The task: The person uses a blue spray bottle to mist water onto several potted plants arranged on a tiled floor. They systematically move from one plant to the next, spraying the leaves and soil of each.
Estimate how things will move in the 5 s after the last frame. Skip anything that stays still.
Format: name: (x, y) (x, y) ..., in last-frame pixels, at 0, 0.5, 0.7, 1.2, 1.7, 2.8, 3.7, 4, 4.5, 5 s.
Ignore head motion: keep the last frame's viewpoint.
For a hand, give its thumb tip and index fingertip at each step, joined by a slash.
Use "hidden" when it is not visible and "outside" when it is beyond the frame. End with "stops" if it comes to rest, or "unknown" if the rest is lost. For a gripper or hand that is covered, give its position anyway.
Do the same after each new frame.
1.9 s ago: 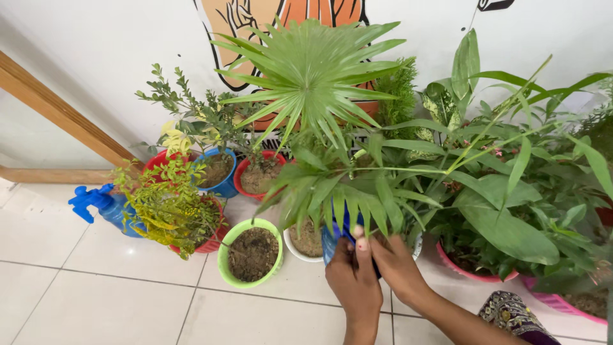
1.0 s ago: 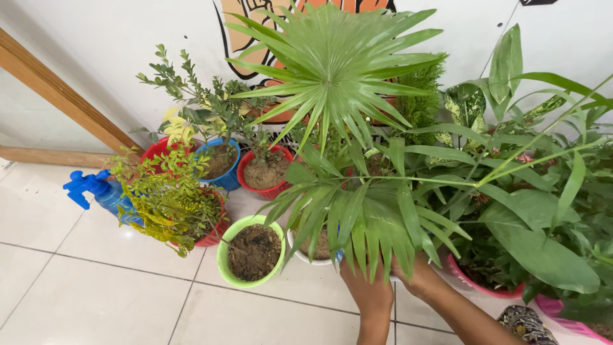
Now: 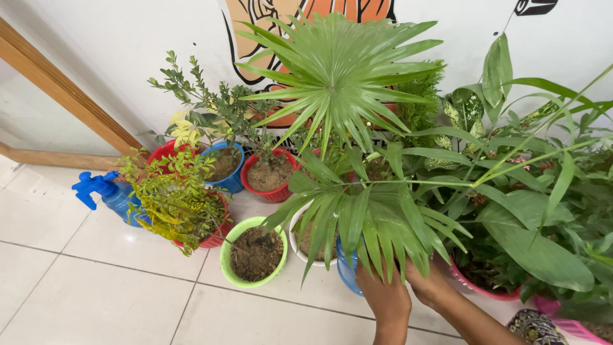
blue spray bottle with dark blue pump head: (352, 264) (357, 261) (336, 255) (384, 203) (391, 188) (395, 190) (403, 187) (440, 193) (471, 194) (422, 196)
left hand: (390, 249)/(386, 236) (387, 264)/(380, 243) (372, 278)/(361, 251) (440, 242)/(420, 235) (416, 205)/(416, 206) (449, 222)/(420, 221) (435, 220)/(416, 221) (540, 252)/(475, 211) (586, 259)/(513, 209) (463, 218)/(447, 241)
right hand: (394, 246)/(389, 233) (386, 267)/(382, 249) (366, 273)/(362, 264) (455, 215)/(414, 233) (421, 193)/(401, 211) (435, 201)/(408, 214) (423, 215)/(399, 216) (502, 194)/(459, 217) (553, 192)/(494, 215) (459, 202)/(431, 222)

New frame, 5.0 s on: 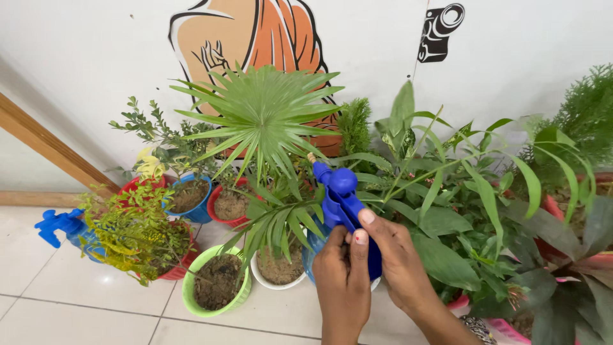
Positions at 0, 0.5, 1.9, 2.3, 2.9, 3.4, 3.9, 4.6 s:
blue spray bottle with dark blue pump head: (338, 213) (317, 221) (342, 283) (320, 289) (228, 311) (206, 317) (206, 302) (211, 306)
left hand: (362, 229)/(359, 250) (338, 234)/(336, 256) (320, 225)/(294, 208) (299, 192)/(278, 176) (170, 257)/(178, 234) (178, 279)/(189, 257) (181, 278)/(199, 305) (200, 289)/(206, 338)
right hand: (369, 216)/(353, 235) (344, 226)/(329, 238) (331, 256)/(331, 279) (319, 255)/(315, 283) (246, 283)/(245, 302) (219, 286)/(222, 310) (202, 278)/(206, 300) (222, 305)/(220, 325)

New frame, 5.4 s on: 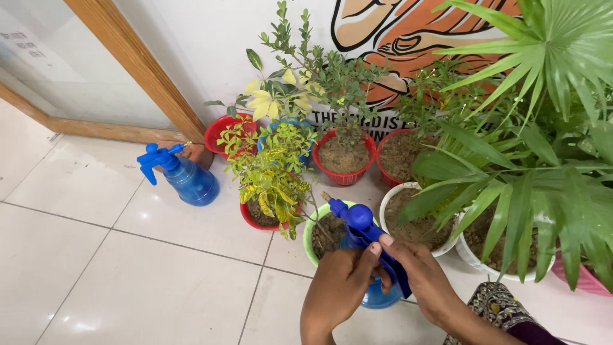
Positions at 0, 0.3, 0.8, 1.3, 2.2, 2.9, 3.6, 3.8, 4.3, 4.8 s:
blue spray bottle with dark blue pump head: (370, 249) (372, 248) (381, 256) (379, 246) (389, 245) (387, 240) (376, 206) (375, 169) (372, 156) (363, 154)
left hand: (378, 243)/(381, 281) (382, 247)/(381, 288) (387, 245)/(390, 283) (385, 243)/(385, 279) (386, 240)/(385, 268) (389, 239)/(388, 266) (381, 210)/(379, 217) (396, 188)/(383, 170) (381, 176)/(377, 165) (373, 174)/(370, 161)
right hand: (387, 238)/(377, 264) (393, 243)/(380, 272) (397, 245)/(383, 270) (396, 249)/(380, 266) (401, 246)/(385, 256) (399, 249)/(389, 251) (390, 204)/(380, 212) (391, 157)/(382, 171) (385, 160)/(378, 166) (377, 157)/(370, 166)

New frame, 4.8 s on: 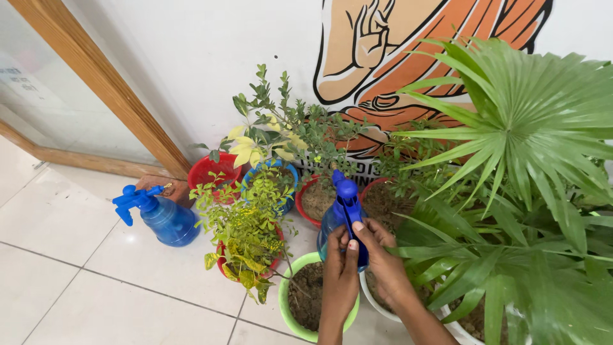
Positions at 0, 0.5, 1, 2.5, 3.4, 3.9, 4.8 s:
blue spray bottle with dark blue pump head: (345, 218) (344, 222) (342, 222) (344, 222) (342, 224) (344, 226) (354, 237)
left hand: (353, 241)/(352, 225) (351, 240)/(351, 226) (350, 240)/(349, 225) (355, 241)/(350, 227) (356, 244)/(351, 229) (352, 244)/(348, 228) (357, 246)/(359, 257)
right hand: (358, 224)/(351, 230) (356, 223)/(349, 229) (358, 223)/(352, 229) (359, 219)/(355, 229) (364, 221)/(357, 222) (361, 222)/(353, 222) (369, 237)/(365, 249)

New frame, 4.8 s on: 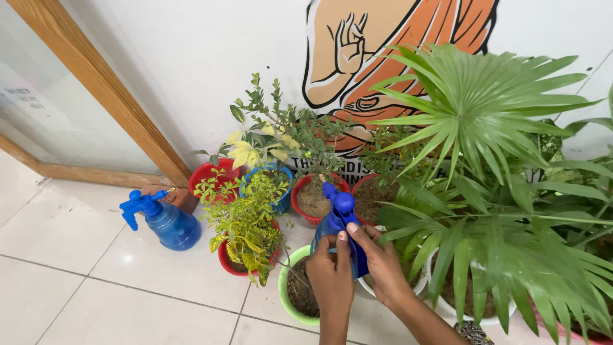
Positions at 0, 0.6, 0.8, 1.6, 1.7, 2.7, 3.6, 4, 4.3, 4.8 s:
blue spray bottle with dark blue pump head: (340, 228) (379, 232) (381, 234) (403, 241) (399, 239) (388, 232) (382, 231) (357, 241) (342, 258) (318, 280)
left hand: (343, 236)/(346, 247) (410, 212)/(390, 203) (430, 193)/(412, 172) (427, 219)/(451, 179) (423, 223)/(437, 186) (423, 229)/(397, 215) (402, 229)/(382, 216) (370, 251)/(366, 256) (348, 264)/(347, 269) (326, 283)/(329, 287)
right hand: (353, 227)/(350, 238) (403, 226)/(386, 231) (420, 230)/(404, 228) (450, 230)/(426, 222) (447, 228)/(420, 219) (416, 231)/(393, 235) (411, 233)/(390, 233) (381, 246)/(375, 258) (359, 259)/(351, 271) (337, 276)/(331, 286)

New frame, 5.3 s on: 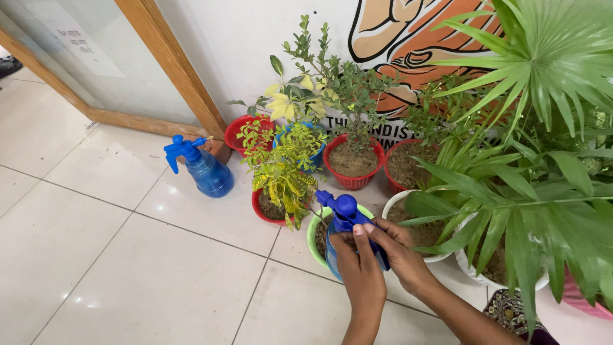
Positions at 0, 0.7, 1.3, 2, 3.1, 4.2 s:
blue spray bottle with dark blue pump head: (349, 230) (350, 232) (354, 241) (356, 236) (357, 227) (333, 162)
yellow-speckled croton plant: (285, 194) (285, 194) (285, 194) (314, 185) (325, 202) (300, 194)
left hand: (359, 228)/(360, 237) (362, 227)/(361, 238) (301, 200)/(288, 209) (320, 199)/(303, 178) (323, 213)/(314, 195) (292, 220)/(296, 195)
right hand: (370, 225)/(357, 229) (372, 223)/(359, 232) (371, 222)/(366, 240) (381, 217)/(373, 232) (381, 193)/(367, 211) (346, 130)/(349, 157)

